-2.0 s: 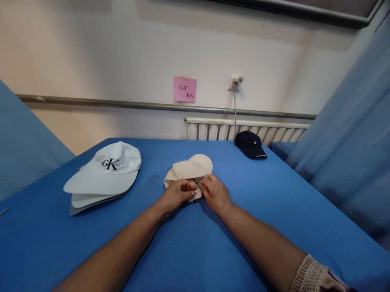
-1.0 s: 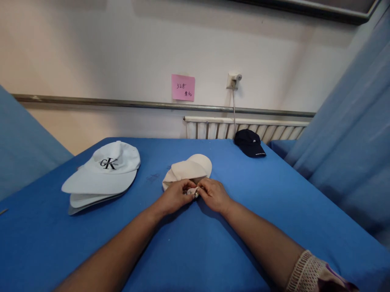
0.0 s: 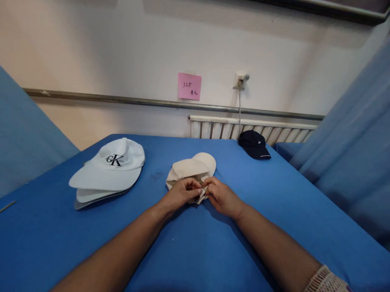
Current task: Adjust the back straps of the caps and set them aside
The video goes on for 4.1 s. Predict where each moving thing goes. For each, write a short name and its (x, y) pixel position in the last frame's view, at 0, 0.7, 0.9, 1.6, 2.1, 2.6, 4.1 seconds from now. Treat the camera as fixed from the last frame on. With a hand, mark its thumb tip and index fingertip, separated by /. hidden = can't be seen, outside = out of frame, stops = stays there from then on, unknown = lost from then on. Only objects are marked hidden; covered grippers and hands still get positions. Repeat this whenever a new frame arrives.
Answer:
right hand: (211, 196)/(205, 198) (210, 191)/(206, 193) (208, 195)/(201, 193) (201, 190)/(203, 189) (205, 191)/(207, 185) (205, 188)/(207, 186) (207, 188)/(206, 185)

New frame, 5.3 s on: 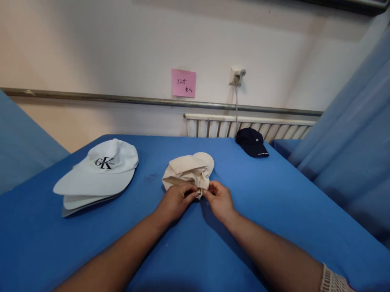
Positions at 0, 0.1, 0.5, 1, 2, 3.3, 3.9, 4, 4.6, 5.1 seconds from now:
left hand: (198, 194)/(199, 197) (198, 195)/(200, 198) (197, 192)/(198, 196) (201, 199)/(204, 195) (199, 191)/(202, 194) (194, 187)/(194, 191) (199, 190)/(197, 186) (199, 193)/(197, 186) (200, 194)/(199, 189) (195, 190)/(196, 186)
right hand: (202, 190)/(201, 188) (202, 191)/(201, 189) (199, 192)/(199, 190) (202, 186)/(210, 186) (202, 193)/(201, 193) (202, 190)/(204, 196) (202, 190)/(197, 187) (203, 190)/(197, 187) (200, 191)/(197, 189) (205, 188)/(203, 189)

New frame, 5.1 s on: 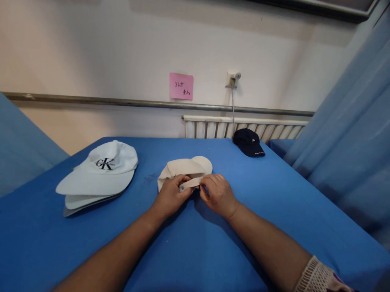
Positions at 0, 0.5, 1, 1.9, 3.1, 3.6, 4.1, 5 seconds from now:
beige cap: (185, 170) (185, 170) (185, 173) (190, 171) (194, 176) (194, 175) (195, 177) (193, 179)
left hand: (193, 188)/(194, 185) (191, 185)/(193, 182) (195, 192)/(199, 187) (194, 195)/(192, 191) (190, 197)/(194, 197) (187, 189)/(190, 193) (189, 189)/(190, 197) (178, 182)/(181, 181)
right hand: (202, 186)/(201, 187) (203, 190)/(203, 192) (201, 198)/(198, 191) (210, 185)/(209, 184) (208, 204)/(204, 202) (204, 191)/(207, 187) (203, 190)/(206, 194) (203, 190)/(204, 194)

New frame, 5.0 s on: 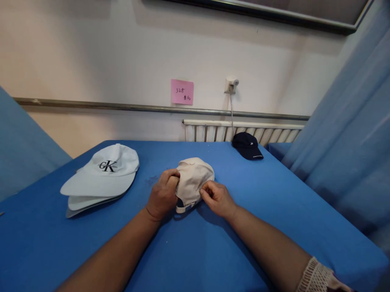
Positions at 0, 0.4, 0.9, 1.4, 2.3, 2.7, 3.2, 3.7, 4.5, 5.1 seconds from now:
beige cap: (193, 181) (184, 177) (192, 183) (196, 188) (193, 187) (191, 187) (190, 187) (192, 186) (195, 188) (189, 187)
left hand: (178, 184)/(181, 183) (158, 183)/(150, 188) (180, 198)/(176, 202) (181, 187)/(182, 184) (176, 182)/(180, 179) (166, 185)/(170, 183) (169, 183)/(170, 181) (172, 184)/(171, 179) (176, 185)/(181, 181) (163, 180)/(163, 173)
right hand: (202, 191)/(204, 196) (205, 188)/(206, 191) (208, 183)/(208, 182) (212, 182)/(211, 180) (211, 183)/(209, 181) (212, 183)/(210, 180) (211, 180)/(208, 172) (211, 178)/(210, 178) (214, 185)/(214, 186) (203, 192)/(205, 196)

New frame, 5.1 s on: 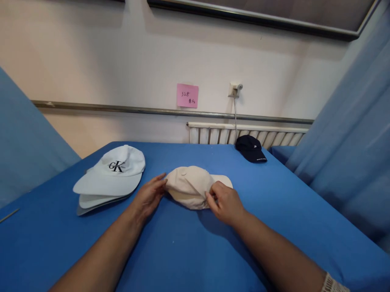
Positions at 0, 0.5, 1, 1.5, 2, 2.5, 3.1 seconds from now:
beige cap: (195, 187) (195, 190) (198, 172) (188, 174) (221, 155) (279, 163) (277, 169)
left hand: (169, 180)/(170, 173) (175, 181)/(176, 175) (161, 179)/(162, 179) (165, 176)/(169, 167) (176, 184)/(181, 179) (183, 187)/(186, 183) (188, 189)/(189, 185)
right hand: (209, 193)/(211, 197) (223, 183)/(226, 179) (225, 178)/(223, 176) (217, 185)/(216, 182) (245, 173)/(245, 173) (299, 186)/(301, 183) (301, 191)/(303, 189)

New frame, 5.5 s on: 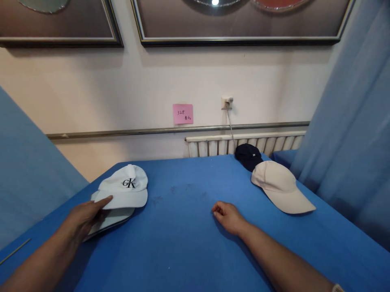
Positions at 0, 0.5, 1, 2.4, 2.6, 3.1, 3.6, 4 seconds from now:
white CK logo cap: hidden (198, 184) (200, 191) (198, 190) (197, 190) (196, 191) (194, 192) (192, 192)
right hand: (216, 214)/(212, 213) (225, 191)/(225, 190) (224, 195)/(222, 190) (215, 221)/(211, 213) (216, 220)/(210, 213) (213, 221)/(211, 215) (203, 215)/(204, 214) (203, 210)/(205, 210)

